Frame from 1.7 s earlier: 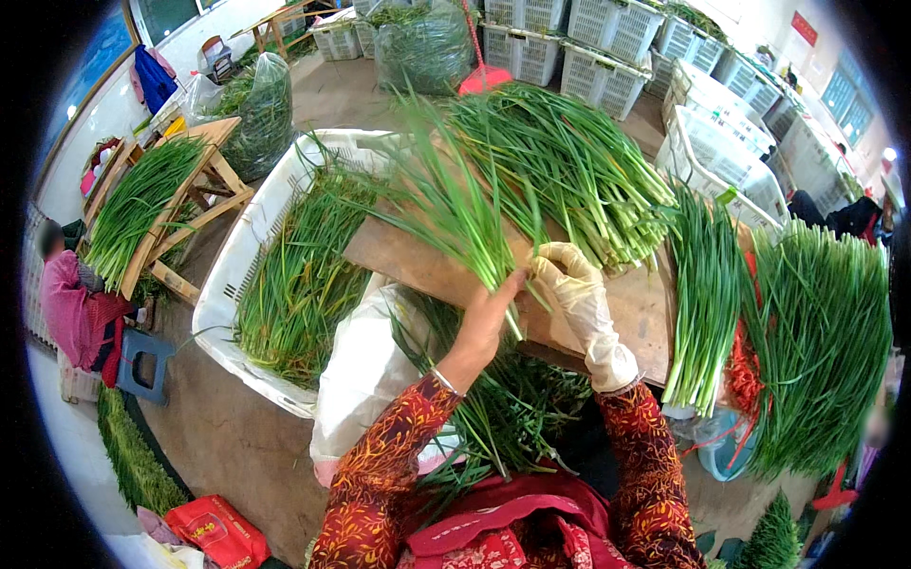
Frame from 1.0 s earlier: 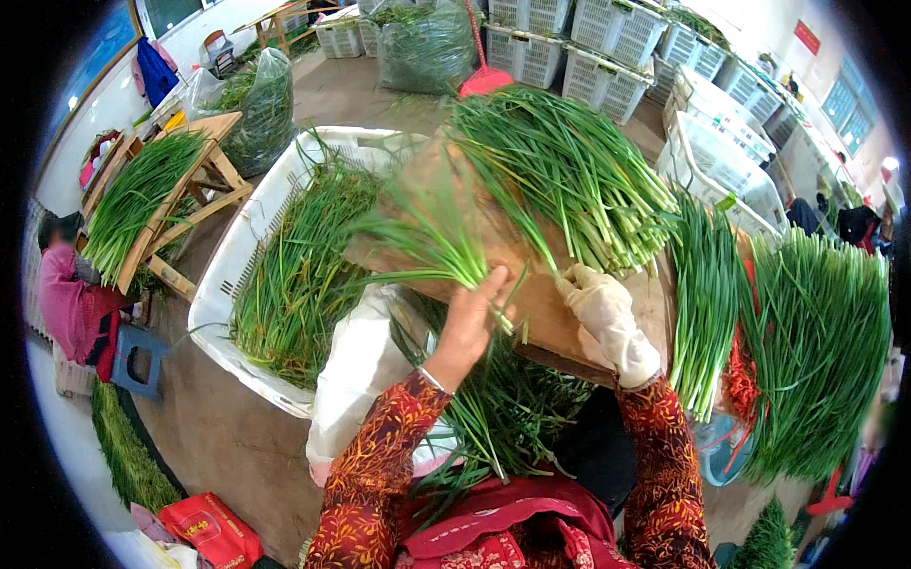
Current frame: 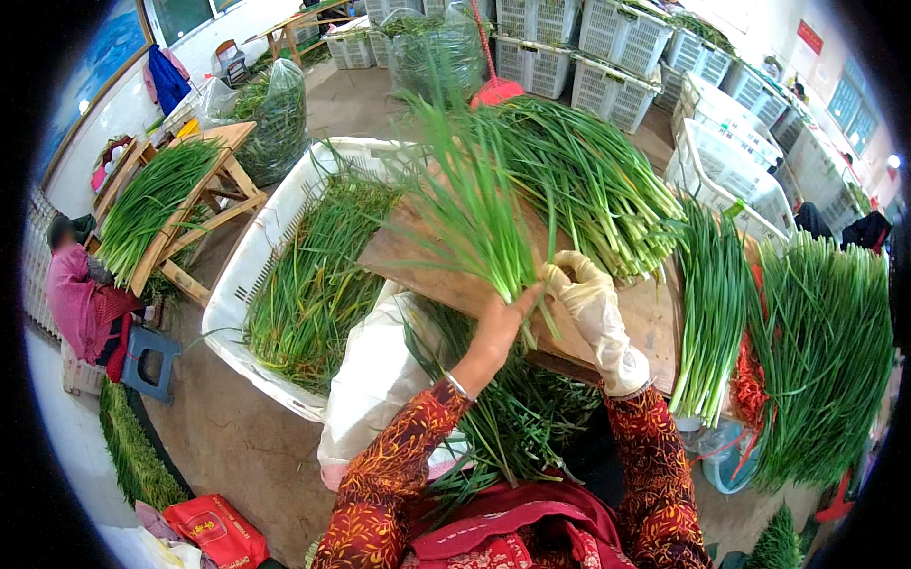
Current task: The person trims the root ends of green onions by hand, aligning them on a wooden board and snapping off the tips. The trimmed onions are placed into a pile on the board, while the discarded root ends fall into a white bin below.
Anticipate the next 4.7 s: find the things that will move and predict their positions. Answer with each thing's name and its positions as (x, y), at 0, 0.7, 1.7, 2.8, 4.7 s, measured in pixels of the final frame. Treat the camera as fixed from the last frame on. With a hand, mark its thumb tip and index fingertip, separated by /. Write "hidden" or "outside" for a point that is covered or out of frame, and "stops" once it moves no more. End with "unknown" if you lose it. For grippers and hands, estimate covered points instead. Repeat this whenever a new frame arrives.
bunch of green onions: (487, 228) (441, 241) (473, 247) (451, 246) (442, 262)
left hand: (536, 284)/(537, 290) (505, 252)/(508, 260) (531, 286)/(533, 284) (519, 281)/(522, 282) (509, 289)/(517, 286)
right hand: (548, 267)/(550, 264) (572, 263)/(581, 269) (549, 307)/(554, 304) (590, 256)/(603, 259) (598, 244)/(604, 249)

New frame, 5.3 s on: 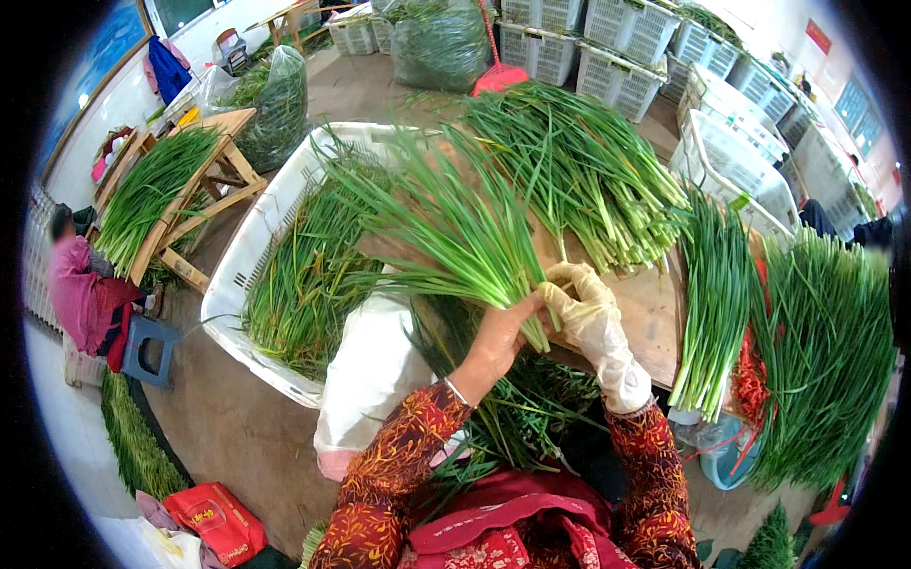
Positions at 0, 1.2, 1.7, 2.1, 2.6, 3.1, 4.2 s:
bunch of green onions: (467, 249) (458, 246) (443, 254) (446, 250) (414, 226) (443, 244) (363, 236)
left hand: (539, 294)/(539, 285) (532, 287)/(532, 279) (529, 300)/(530, 288) (521, 291)/(531, 282) (463, 244)/(475, 239) (522, 274)/(526, 271) (419, 216)/(432, 202)
right hand: (553, 280)/(554, 276) (546, 312)/(548, 315) (518, 279)/(529, 264) (526, 278)/(528, 270) (524, 397)/(525, 390) (579, 275)/(588, 284) (587, 288)/(593, 271)

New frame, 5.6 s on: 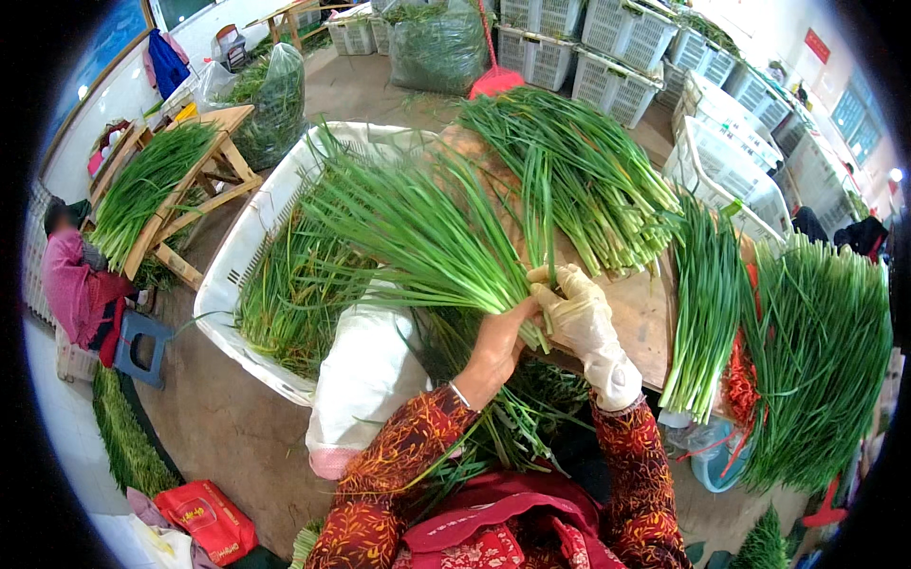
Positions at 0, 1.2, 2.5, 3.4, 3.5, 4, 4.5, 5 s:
bunch of green onions: (444, 253) (465, 251) (427, 258) (433, 250) (435, 251) (448, 244) (451, 267) (497, 276)
left hand: (534, 300)/(535, 291) (534, 300)/(547, 302) (503, 322)/(505, 310) (518, 328)/(513, 310) (513, 323)/(508, 309) (524, 326)/(520, 307) (520, 310)/(527, 297) (563, 324)/(574, 304)
right hand: (537, 289)/(537, 279) (551, 340)/(551, 323) (530, 263)/(533, 260) (523, 283)/(528, 273) (526, 272)/(528, 265) (570, 212)/(575, 222) (575, 382)/(586, 360) (581, 358)/(562, 360)

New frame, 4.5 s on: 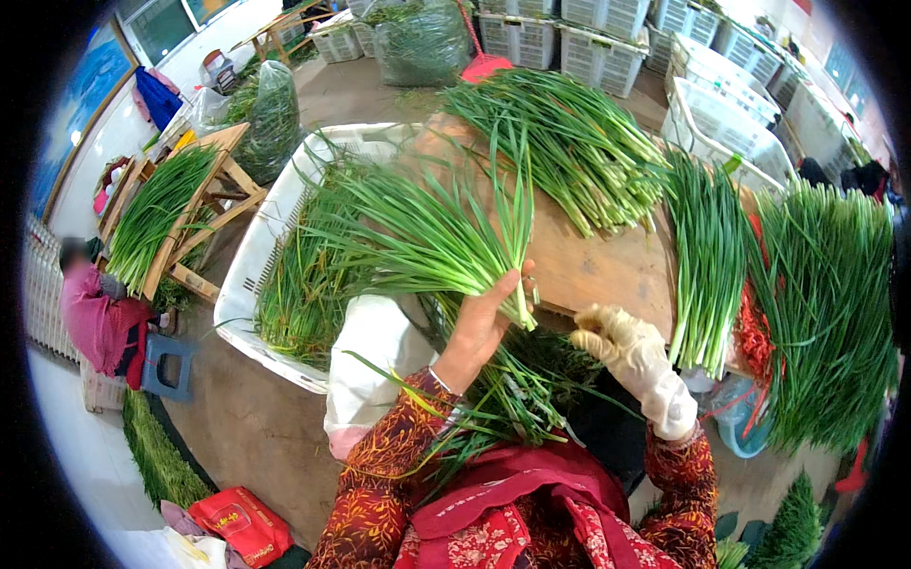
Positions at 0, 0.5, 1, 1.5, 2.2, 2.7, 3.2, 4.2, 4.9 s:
bunch of green onions: (444, 242) (488, 246) (521, 266) (577, 274) (700, 259) (698, 262) (694, 266) hidden hidden
left hand: (513, 275)/(521, 264) (558, 285)/(568, 266) (583, 317)/(588, 304) (642, 422)/(642, 407) (728, 199)/(702, 164) (702, 315)/(715, 306) (680, 305)/(675, 259) (535, 411)/(553, 380) (528, 244)/(537, 232)
right hand: (576, 342)/(586, 320) (581, 318)/(564, 323) (621, 302)/(596, 284) (620, 429)/(598, 406) (666, 347)/(648, 361) (685, 359)/(651, 358) (715, 378)/(708, 374) (583, 310)/(582, 299) (567, 225)/(582, 215)

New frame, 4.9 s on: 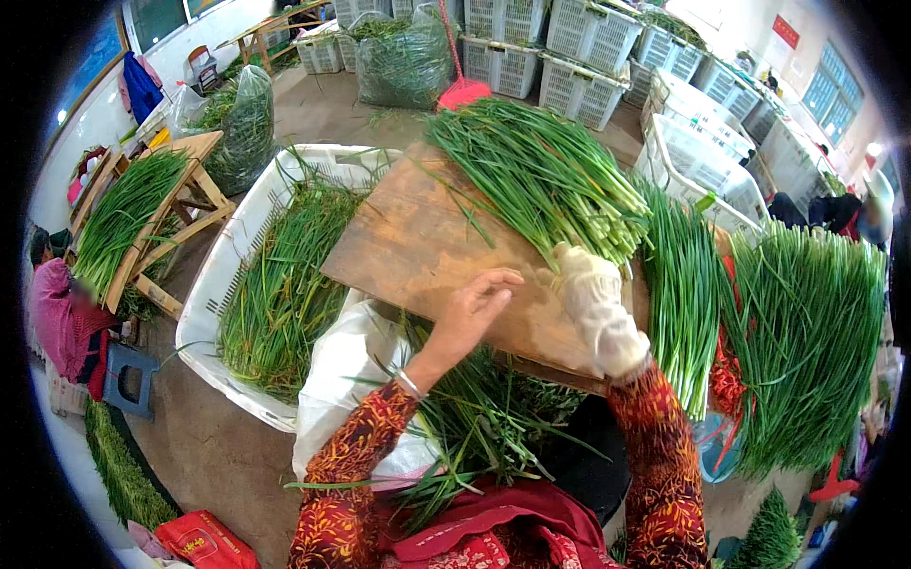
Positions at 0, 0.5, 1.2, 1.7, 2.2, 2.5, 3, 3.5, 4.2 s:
small bunch of green onions: hidden (480, 242) (430, 234) (434, 246) (446, 248) (412, 243) (432, 249) (431, 248) (431, 256)
left hand: (506, 294)/(515, 282) (501, 293)/(513, 289) (446, 266)/(458, 262) (457, 275)/(467, 277) (497, 299)/(493, 303) (452, 272)/(461, 281) (466, 276)/(474, 281) (472, 285)/(478, 287) (477, 283)/(482, 287)
right hand: (544, 272)/(559, 262) (514, 314)/(518, 316) (482, 458)/(481, 447) (514, 297)/(523, 302) (503, 281)/(504, 277) (551, 298)/(538, 297) (564, 259)/(573, 244) (544, 277)/(554, 277) (504, 284)/(503, 284)

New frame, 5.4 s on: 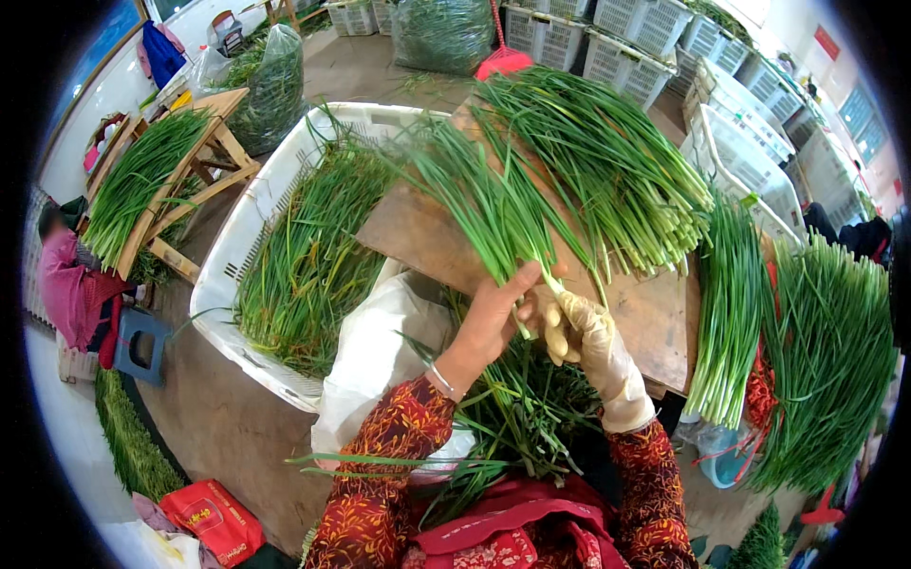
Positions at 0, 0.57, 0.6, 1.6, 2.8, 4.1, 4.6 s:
small bunch of green onions: (495, 220) (501, 208) (492, 205) (481, 213) (461, 223) (468, 213) (460, 219)
left hand: (531, 266)/(546, 268) (534, 268)/(537, 268) (528, 261)/(533, 262) (532, 267)/(527, 267) (504, 253)/(512, 253) (510, 251)/(507, 264) (508, 252)/(514, 262)
right hand: (575, 292)/(549, 321) (582, 256)/(576, 255) (591, 255)/(583, 255) (564, 319)/(570, 319) (602, 297)/(607, 300) (556, 313)/(543, 312) (603, 268)/(616, 267)

